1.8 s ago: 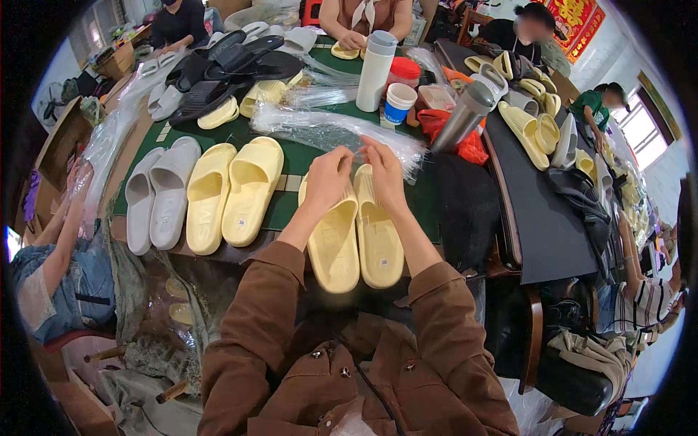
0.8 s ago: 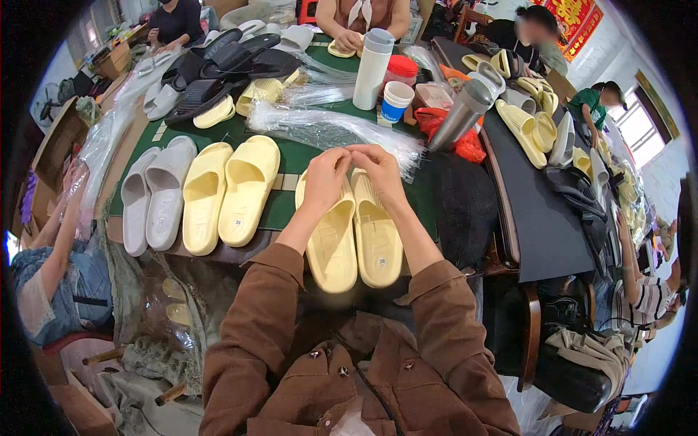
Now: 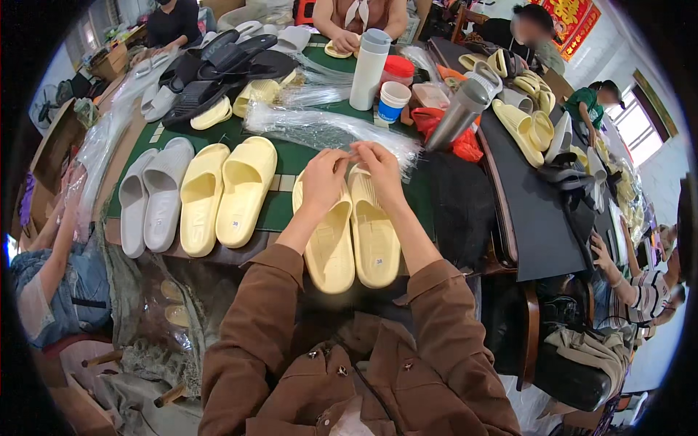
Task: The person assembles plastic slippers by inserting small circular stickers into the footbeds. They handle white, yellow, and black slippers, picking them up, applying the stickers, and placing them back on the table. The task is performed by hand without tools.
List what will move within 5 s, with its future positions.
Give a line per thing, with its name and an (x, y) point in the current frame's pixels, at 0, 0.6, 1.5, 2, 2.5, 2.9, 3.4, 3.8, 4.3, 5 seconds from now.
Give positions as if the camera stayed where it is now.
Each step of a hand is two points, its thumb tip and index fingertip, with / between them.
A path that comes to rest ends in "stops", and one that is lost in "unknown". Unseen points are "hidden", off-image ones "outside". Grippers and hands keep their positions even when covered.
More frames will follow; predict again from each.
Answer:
pair of black slippers: (566, 174) (566, 174) (566, 174) (566, 174) (566, 164) (563, 169) (572, 202) (554, 218) (543, 221) (536, 229)
thin clear plastic tie: (350, 153) (345, 153) (404, 143) (497, 185) (535, 195) (561, 203) (587, 212) (570, 229) hidden hidden
left hand: (345, 159)/(345, 156) (337, 159)/(340, 156) (328, 158)/(330, 145) (335, 160)/(341, 156) (336, 161)/(341, 157) (337, 163)/(342, 160) (337, 161)/(343, 159) (340, 162)/(346, 159) (350, 155)/(357, 144) (376, 243)/(371, 210)
right hand: (363, 146)/(355, 146) (355, 147)/(347, 150) (404, 142)/(392, 144) (511, 175)/(499, 171) (548, 165)/(573, 185) (560, 181)/(576, 180) (589, 236)/(594, 221) (569, 255)/(570, 245) (566, 257)/(570, 247) (574, 249)/(573, 229)

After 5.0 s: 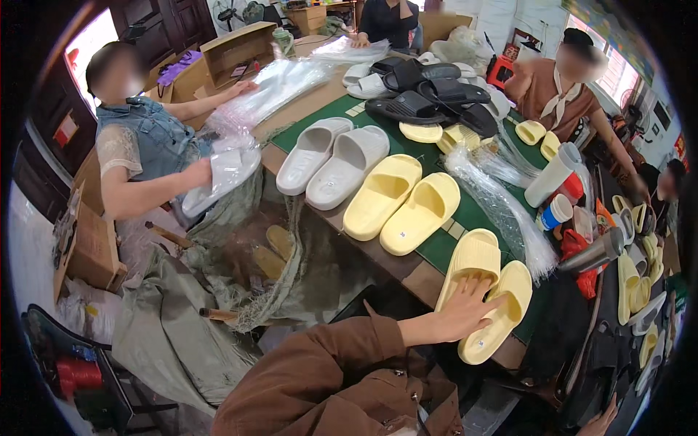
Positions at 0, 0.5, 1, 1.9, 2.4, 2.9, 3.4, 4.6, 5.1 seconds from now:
pair of yellow slippers: (485, 295) (483, 297) (485, 297) (399, 220) (351, 171) (362, 173) stops
pair of black slippers: (594, 376) (598, 366) (601, 364) (591, 371) (590, 370) (506, 316) (483, 290) (491, 285) (495, 290)
thin clear plastic tie: hidden hidden hidden hidden hidden hidden (520, 279) (554, 278) (538, 267)
left hand: (490, 319)/(505, 292) (495, 315)/(501, 290) (495, 315)/(503, 290) (403, 223)/(406, 213) (355, 170)/(357, 162) (439, 235)/(446, 216) (452, 251)/(465, 223) (489, 291)/(513, 272) (487, 290)/(509, 262)
right hand: (605, 409)/(615, 392) (601, 395)/(607, 390) (607, 371)/(614, 365) (601, 379)/(608, 371) (601, 379)/(603, 374) (526, 322)/(533, 324) (493, 293)/(495, 282) (547, 273)/(545, 271) (532, 266)/(534, 265)

